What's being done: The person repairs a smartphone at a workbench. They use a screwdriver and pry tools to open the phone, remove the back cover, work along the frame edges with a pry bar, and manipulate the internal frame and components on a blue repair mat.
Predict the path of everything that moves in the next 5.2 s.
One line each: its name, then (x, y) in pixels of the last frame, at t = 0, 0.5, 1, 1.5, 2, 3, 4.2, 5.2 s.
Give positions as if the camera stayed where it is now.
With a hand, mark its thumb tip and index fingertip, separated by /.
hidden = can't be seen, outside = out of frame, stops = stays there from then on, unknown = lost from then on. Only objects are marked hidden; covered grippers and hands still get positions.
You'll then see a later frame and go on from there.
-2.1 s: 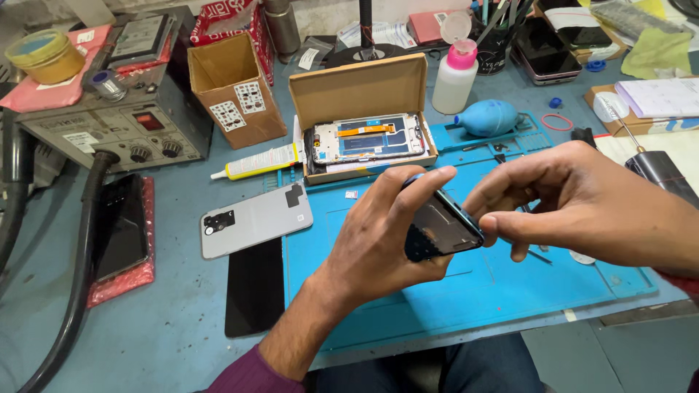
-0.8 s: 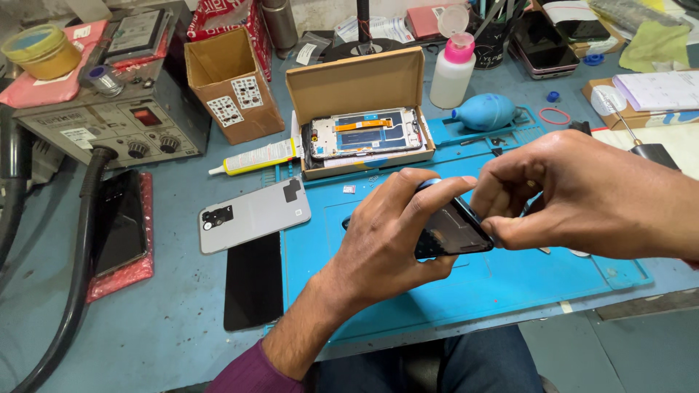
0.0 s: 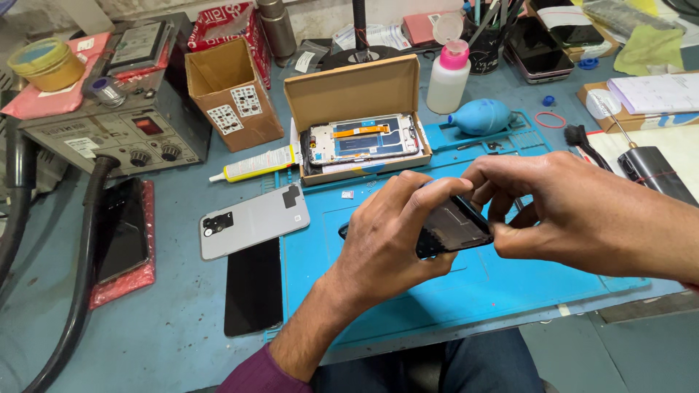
blue-framed smartphone: (449, 226) (434, 221) (415, 225) (400, 238) (378, 238) (423, 218) (415, 230) (420, 228)
black flat pry tool: (489, 159) (489, 159) (489, 159) (489, 159) (489, 159) (489, 159) (520, 185) (508, 192)
left hand: (448, 255)/(460, 180) (445, 248)/(435, 174) (440, 261)/(415, 171) (422, 226)/(422, 211) (410, 226)/(407, 215) (441, 231)/(428, 210) (423, 253)/(424, 231) (426, 250)/(429, 227)
right hand: (489, 236)/(466, 202) (489, 233)/(447, 190) (458, 229)/(424, 209) (453, 225)/(469, 191) (445, 222)/(461, 197) (489, 201)/(497, 196) (534, 198)/(520, 194) (512, 211)/(514, 206)

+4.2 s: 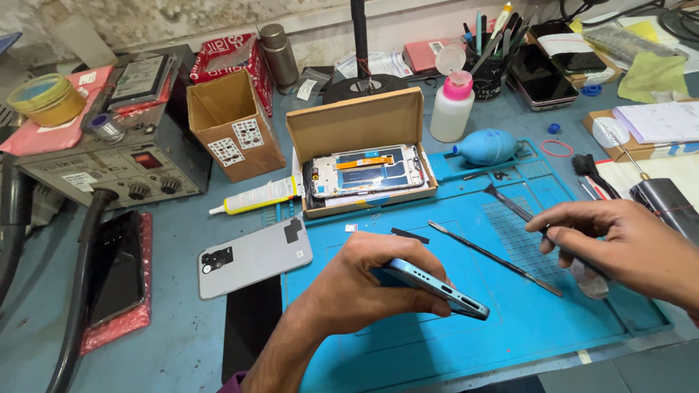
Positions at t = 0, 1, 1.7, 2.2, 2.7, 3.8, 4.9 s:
blue-framed smartphone: (431, 287) (436, 284) (423, 257) (421, 278) (433, 288) (470, 290) (467, 300)
double-ended metal spudger: (494, 258) (494, 258) (488, 258) (568, 229) (593, 263) (635, 279) (647, 237)
black flat pry tool: (541, 227) (532, 243) (540, 227) stops
left hand: (442, 314)/(442, 289) (445, 309)/(447, 283) (427, 264)/(451, 207) (472, 357)/(437, 210) (474, 384)/(432, 239) (485, 317)/(479, 241) (480, 325)/(485, 249)
right hand: (552, 236)/(537, 230) (529, 250)/(531, 243) (492, 262)/(511, 258) (547, 229)/(530, 235) (525, 270)/(516, 278) (566, 272)/(570, 262) (551, 240)/(549, 234)

